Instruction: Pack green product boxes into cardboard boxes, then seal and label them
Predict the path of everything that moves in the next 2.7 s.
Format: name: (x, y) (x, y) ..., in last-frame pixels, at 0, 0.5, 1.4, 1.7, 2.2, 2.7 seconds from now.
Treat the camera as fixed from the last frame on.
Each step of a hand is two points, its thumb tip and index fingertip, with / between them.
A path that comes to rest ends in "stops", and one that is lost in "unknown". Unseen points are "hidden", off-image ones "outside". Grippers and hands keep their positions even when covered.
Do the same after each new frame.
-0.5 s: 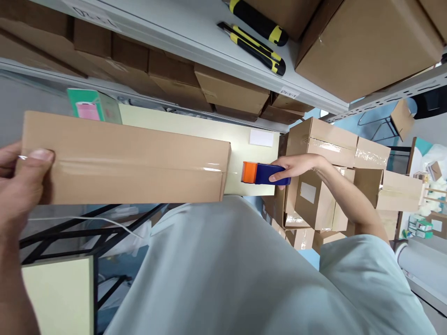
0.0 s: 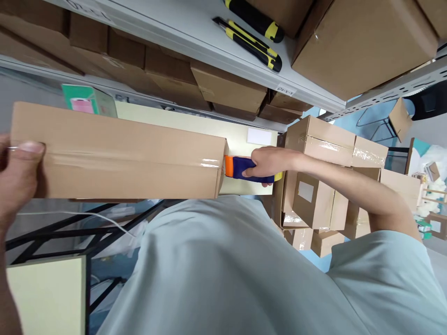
long cardboard box: hidden (122, 161) (81, 173) (81, 173) (88, 162) (132, 158)
orange and blue tape dispenser: (248, 168) (269, 169) outside outside outside outside
right hand: (241, 181)/(254, 180) (268, 180)/(280, 184) outside outside (184, 160)/(212, 122) (208, 153)/(232, 139)

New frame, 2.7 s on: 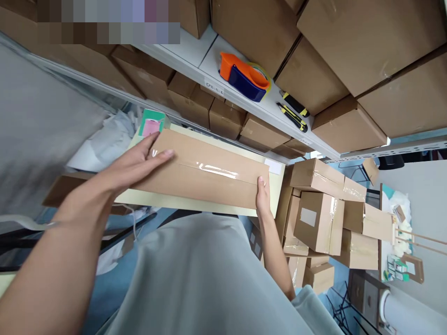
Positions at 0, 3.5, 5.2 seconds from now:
long cardboard box: (206, 172) (215, 174) outside
right hand: (262, 175)/(268, 167) (264, 193)/(256, 190) (72, 277)/(93, 256)

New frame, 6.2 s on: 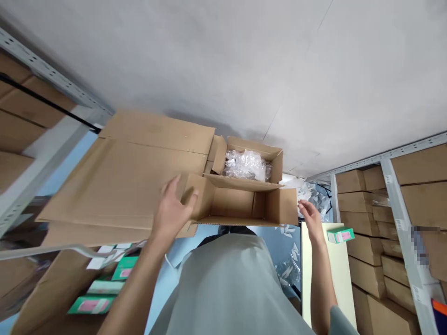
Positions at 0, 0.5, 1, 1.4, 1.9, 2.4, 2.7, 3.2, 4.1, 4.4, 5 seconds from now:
clear plastic wrap piece: hidden hidden hidden (244, 158) (260, 155) (277, 135) (281, 132) (329, 133) (269, 206) (277, 208) (265, 210)
left hand: (195, 191)/(183, 174) (224, 171)/(224, 160) (220, 171)/(219, 159) (228, 166)/(225, 151) (240, 154)/(243, 146) (255, 155)/(248, 135) (250, 151)/(254, 151) (244, 152)/(251, 145) (271, 201)/(269, 203) (272, 213)/(273, 211) (257, 212)/(257, 213)
right hand: (299, 204)/(299, 202) (239, 159)/(240, 155) unknown

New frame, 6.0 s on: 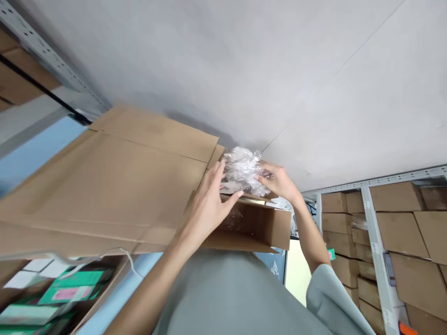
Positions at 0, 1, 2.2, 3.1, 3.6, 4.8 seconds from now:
long cardboard box: (241, 224) (241, 224) (241, 223) (261, 258) (311, 334) outside
clear plastic wrap piece: (250, 172) (275, 215) outside stops
clear plastic wrap piece: (234, 167) (234, 182) (325, 297) stops
left hand: (239, 190)/(224, 160) (229, 190)/(238, 179) (207, 213)/(194, 198) (227, 235)/(220, 213) (299, 288)/(300, 267) (351, 296)/(345, 282)
right hand: (255, 176)/(253, 174) (282, 205)/(275, 199) (292, 228)/(295, 224) (314, 285)/(310, 279) outside outside

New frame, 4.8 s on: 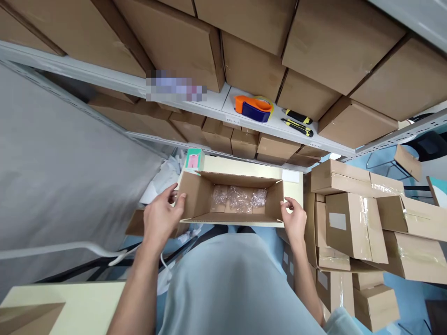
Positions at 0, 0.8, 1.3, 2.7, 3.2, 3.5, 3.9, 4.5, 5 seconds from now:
long cardboard box: (234, 197) (177, 187) (169, 181) (230, 193) (230, 193) (230, 193) (232, 189) (221, 204) outside
green product box: (193, 160) (191, 160) (187, 156) (241, 195) (241, 199) (240, 197) outside stops
left hand: (183, 193)/(178, 185) (195, 168)/(176, 166) (181, 159)/(180, 161) (217, 199)/(230, 190) (223, 204)/(233, 195) (221, 197)/(225, 193) (183, 188)/(176, 180) (153, 223)/(156, 228) outside
right hand: (283, 201)/(283, 199) (194, 156)/(201, 151) (179, 151)/(182, 147) (256, 203)/(255, 190) (256, 198)/(253, 193) (255, 201)/(255, 192) (284, 196)/(288, 200) (277, 201)/(280, 207) (126, 307)/(166, 281)

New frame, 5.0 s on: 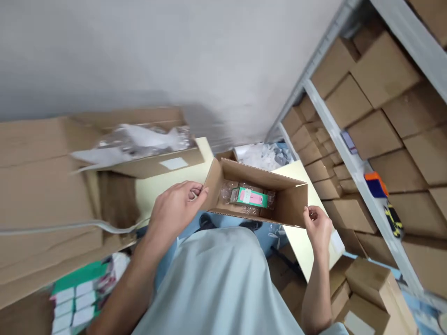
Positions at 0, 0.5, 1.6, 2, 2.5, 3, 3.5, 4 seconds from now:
long cardboard box: (255, 194) (140, 189) stops
white padding sheet: hidden (74, 155) (87, 154) (28, 131) (99, 181) (135, 197) (168, 180) (168, 180)
translucent plastic padding strip: hidden hidden hidden hidden hidden hidden (52, 135) (95, 136)
left hand: (204, 190)/(201, 196) (31, 226)/(45, 230) (65, 161)/(78, 149) outside/(15, 136) (20, 178)/(46, 172) (83, 213)/(104, 192) (43, 161)/(65, 150) (88, 147)/(103, 141)
right hand: (306, 206)/(306, 213) (218, 173)/(226, 178) unknown

